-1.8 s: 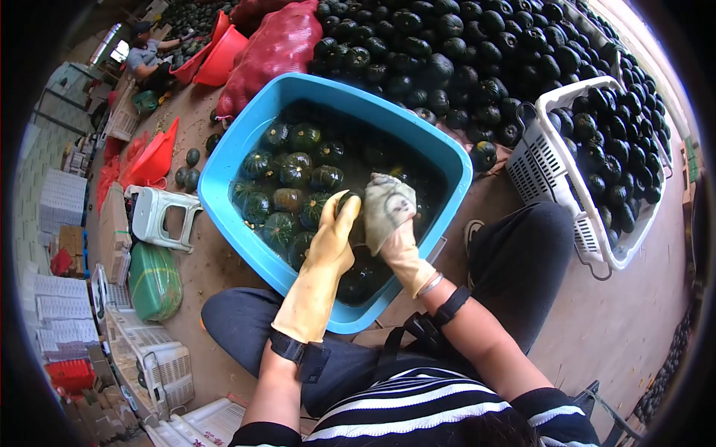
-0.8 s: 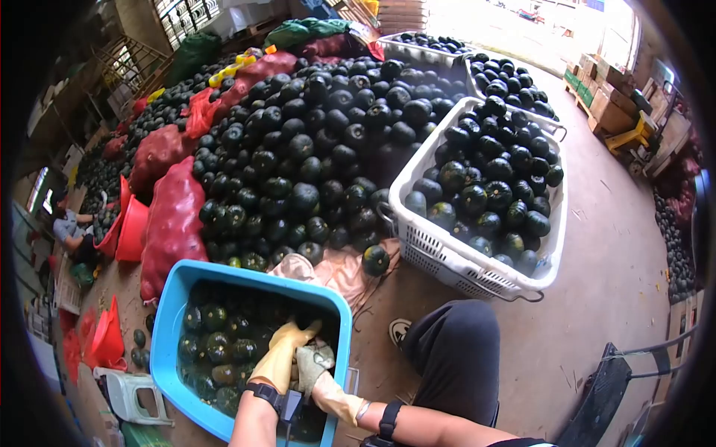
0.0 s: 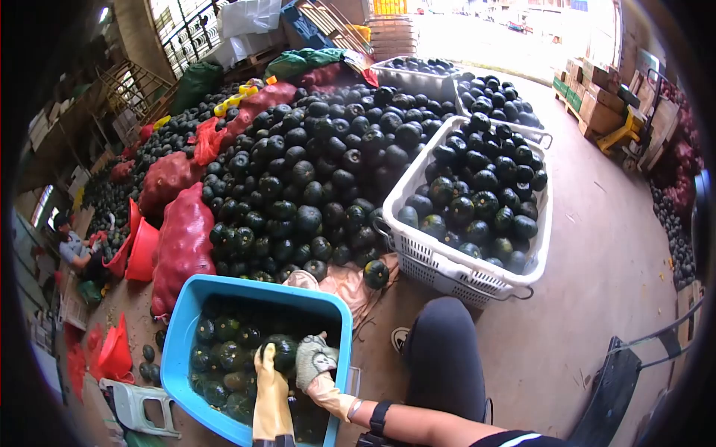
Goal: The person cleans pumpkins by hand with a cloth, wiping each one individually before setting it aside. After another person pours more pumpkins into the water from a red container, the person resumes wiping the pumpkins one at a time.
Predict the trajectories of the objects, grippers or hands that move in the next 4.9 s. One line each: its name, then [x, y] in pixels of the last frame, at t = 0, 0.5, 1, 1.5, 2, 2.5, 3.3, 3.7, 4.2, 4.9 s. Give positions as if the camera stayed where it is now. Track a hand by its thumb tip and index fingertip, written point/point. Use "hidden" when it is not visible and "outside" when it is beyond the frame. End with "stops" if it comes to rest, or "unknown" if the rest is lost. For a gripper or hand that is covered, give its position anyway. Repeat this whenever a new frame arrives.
grey-green wiping cloth: [314, 358] [311, 368] [303, 370] [299, 380] [310, 371] [289, 377] [303, 368] [309, 376] [310, 366] [308, 373]
dark green pumpkin: [280, 352] [284, 376] [283, 384] [284, 391] [292, 389] [275, 388] [284, 386] [293, 384] [287, 383] hidden
left hand: [277, 347]/[270, 339] [276, 387]/[268, 368] [276, 382]/[275, 372] [263, 372]/[274, 378] [258, 367]/[272, 366] [291, 394]/[265, 369] [288, 397]/[257, 364] [293, 383]/[277, 368] [283, 388]/[273, 373] [237, 157]/[242, 155]
right hand: [297, 350]/[300, 353] [293, 387]/[296, 378] [295, 370]/[296, 363] [300, 366]/[301, 356] [293, 361]/[289, 369] [281, 375]/[278, 363] [283, 361]/[276, 368] [296, 362]/[295, 368] [303, 368]/[302, 369] [306, 363]/[295, 371]

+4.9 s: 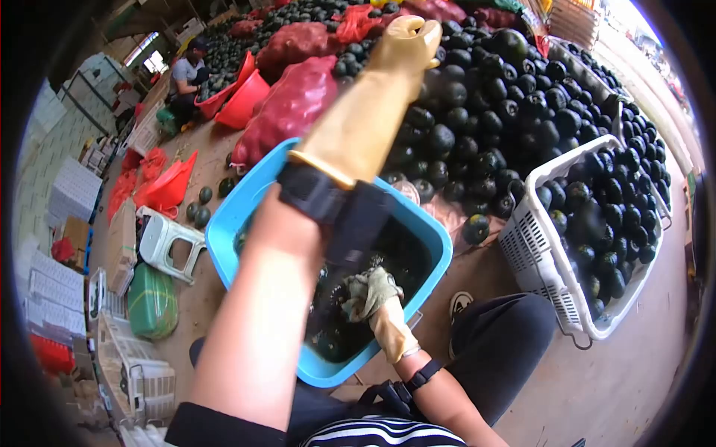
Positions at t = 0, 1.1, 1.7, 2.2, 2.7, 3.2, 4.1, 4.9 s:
grey-green wiping cloth: [371, 292] [385, 284] [383, 283] [364, 291] [377, 293] [360, 287] [379, 287] [387, 281]
dark green pumpkin: hidden [363, 290] [352, 285] [339, 294] [358, 292] [334, 303] [578, 204] [578, 204]
left hand: [438, 36]/[442, 37] [374, 286]/[379, 260] [370, 311]/[330, 273] [317, 273]/[342, 281] [331, 253]/[344, 261] [358, 330]/[349, 287] [362, 239]/[358, 219] [362, 298]/[362, 268]
right hand: [378, 281]/[360, 282] [384, 274]/[382, 270] [365, 285]/[365, 284] [353, 285]/[355, 287] [343, 292]/[352, 274] [346, 299]/[347, 293] [384, 269]/[370, 275] [368, 279]/[371, 270]

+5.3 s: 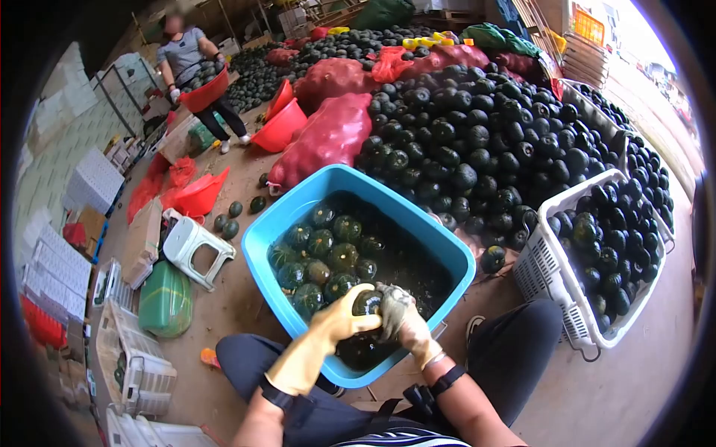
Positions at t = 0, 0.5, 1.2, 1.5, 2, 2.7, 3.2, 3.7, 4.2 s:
grey-green wiping cloth: [395, 308] [390, 304] [393, 309] [405, 307] [392, 299] [402, 304] [413, 300] [410, 300] [406, 301]
left hand: [380, 326]/[373, 293] [378, 318]/[373, 288] [372, 279]/[382, 285] [375, 269]/[383, 271] [383, 315]/[374, 285] [354, 301]/[374, 307] [533, 130]/[529, 117] [370, 339]/[365, 315] [327, 314]/[343, 311]
right hand: [372, 323]/[375, 300] [378, 305]/[379, 297] [368, 318]/[363, 294] [373, 319]/[379, 292] [403, 291]/[409, 285] [396, 308]/[401, 304] [396, 302]/[398, 301] [411, 281]/[414, 292] [401, 288]/[403, 292]

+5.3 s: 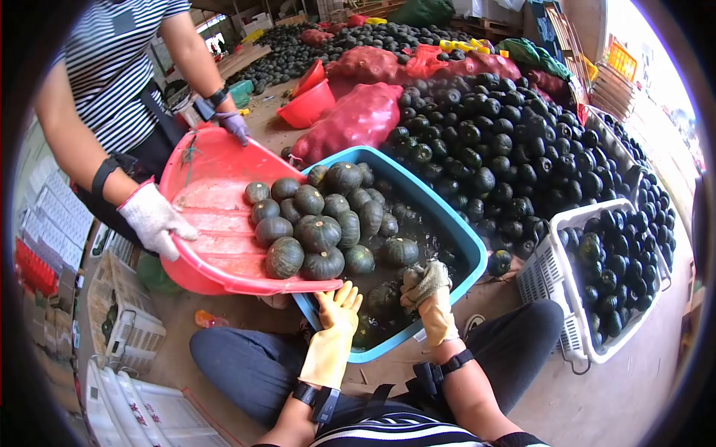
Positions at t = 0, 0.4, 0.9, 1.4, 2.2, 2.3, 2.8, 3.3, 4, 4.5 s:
left hand: [316, 285]/[338, 280] [318, 288]/[329, 283] [356, 289]/[356, 287] [367, 295]/[364, 288] [408, 243]/[408, 237] [400, 201]/[402, 191] [243, 191]/[245, 194] [496, 65]/[505, 53] [356, 275]/[353, 256] [398, 276]/[386, 257]
right hand: [427, 262]/[420, 279] [414, 269]/[418, 280] [419, 264]/[419, 275] [411, 274]/[416, 280] [422, 265]/[421, 271] [420, 267]/[419, 273] [399, 284]/[405, 286] [404, 288]/[406, 284] [414, 267]/[418, 275] [426, 265]/[425, 261]

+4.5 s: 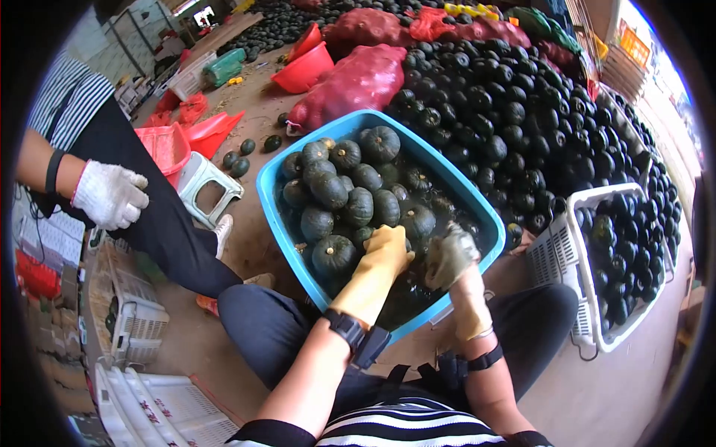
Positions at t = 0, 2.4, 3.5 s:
grey-green wiping cloth: [450, 256] [410, 267] [418, 258]
dark green pumpkin: [394, 248] [388, 271] [391, 258]
left hand: [412, 255]/[398, 233] [396, 252]/[397, 245] [411, 277]/[397, 236]
right hand: [444, 245]/[441, 240] [406, 254]/[398, 248] [414, 255]/[415, 253]

